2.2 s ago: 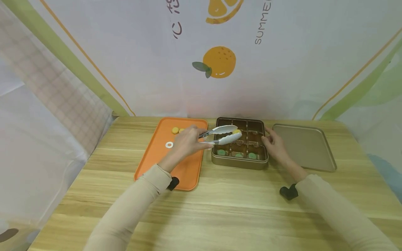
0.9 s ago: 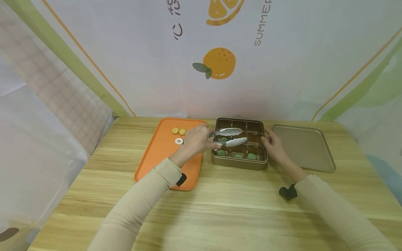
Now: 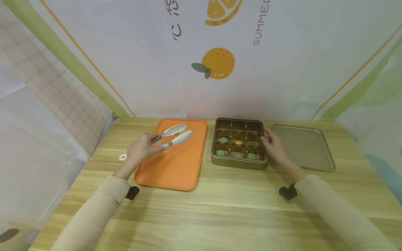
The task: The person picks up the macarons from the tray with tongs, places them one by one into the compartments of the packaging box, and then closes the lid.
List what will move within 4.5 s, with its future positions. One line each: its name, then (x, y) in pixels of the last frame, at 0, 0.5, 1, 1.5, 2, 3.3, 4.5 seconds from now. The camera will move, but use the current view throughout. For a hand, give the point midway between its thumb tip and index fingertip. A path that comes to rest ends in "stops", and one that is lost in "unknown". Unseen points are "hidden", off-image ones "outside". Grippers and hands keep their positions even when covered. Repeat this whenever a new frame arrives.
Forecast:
metal tongs with white tips: (160, 142) (146, 143) (147, 141) (147, 139) (147, 139) (192, 135) (227, 137)
yellow macaron: (175, 130) (175, 130) (175, 130) (175, 130) (175, 130) (226, 125) (256, 136)
left hand: (160, 142) (146, 143) (146, 140) (147, 139) (148, 139) (193, 136) (227, 138)

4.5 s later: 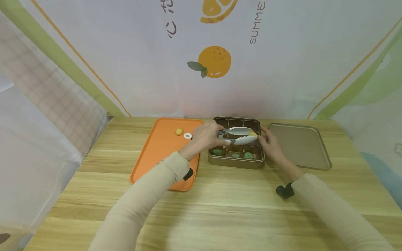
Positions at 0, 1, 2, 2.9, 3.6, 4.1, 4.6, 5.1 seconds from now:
metal tongs with white tips: (224, 136) (216, 134) (151, 143) (154, 142) (156, 141) (172, 133) (192, 128) (198, 126)
yellow macaron: (179, 131) (179, 131) (179, 131) (179, 131) (181, 128) (200, 120) (218, 118) (224, 122)
left hand: (224, 137) (217, 134) (152, 142) (154, 142) (156, 141) (173, 133) (193, 127) (200, 128)

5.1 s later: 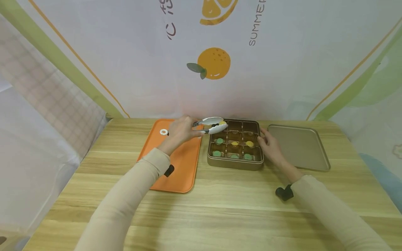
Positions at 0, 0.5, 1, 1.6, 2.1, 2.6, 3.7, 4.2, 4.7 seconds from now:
metal tongs with white tips: (197, 128) (199, 127) (199, 127) (196, 129) (166, 136) (116, 152) (105, 163) stops
left hand: (199, 129) (198, 132) (198, 132) (199, 129) (169, 134) (121, 148) (107, 163) (103, 146) (185, 120)
right hand: (257, 132) (257, 132) (257, 132) (257, 132) (257, 132) (257, 132) (257, 132) (260, 130) (283, 129)

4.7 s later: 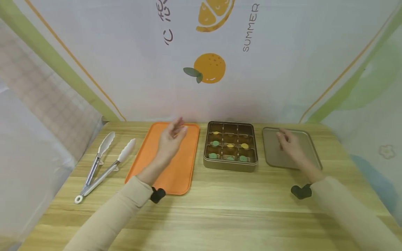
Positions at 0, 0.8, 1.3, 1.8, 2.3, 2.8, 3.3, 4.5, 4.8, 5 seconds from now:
square gold tin lid: (291, 149) (291, 149) (291, 149) (290, 149) (294, 149) (300, 151) (302, 144) (292, 125) (282, 131) (271, 135)
left hand: (182, 123) (273, 146) (270, 147) (268, 148) (270, 150) (278, 159) (278, 150) (252, 133) (241, 130) (233, 129)
right hand: (277, 131) (319, 148) (317, 153) (315, 154) (320, 156) (325, 157) (328, 152) (316, 131) (301, 132) (294, 132)

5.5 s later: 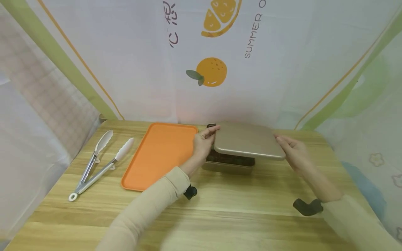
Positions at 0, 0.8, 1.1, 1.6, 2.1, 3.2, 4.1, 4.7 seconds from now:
square gold tin lid: (247, 141) (231, 141) (229, 140) (230, 142) stops
left hand: (216, 130) (204, 131) (204, 131) (205, 132) stops
right hand: (274, 138) (253, 137) (251, 137) (250, 138) stops

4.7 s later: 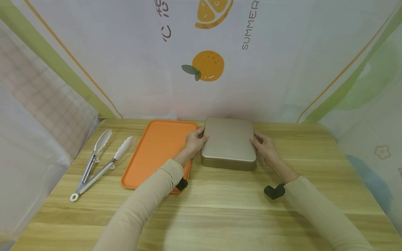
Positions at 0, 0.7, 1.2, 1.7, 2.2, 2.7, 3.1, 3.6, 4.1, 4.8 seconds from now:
left hand: (203, 130) (203, 131) (204, 130) (204, 129) (204, 125) (205, 120) stops
right hand: (249, 135) (249, 135) (249, 135) (250, 134) (251, 130) (249, 125) stops

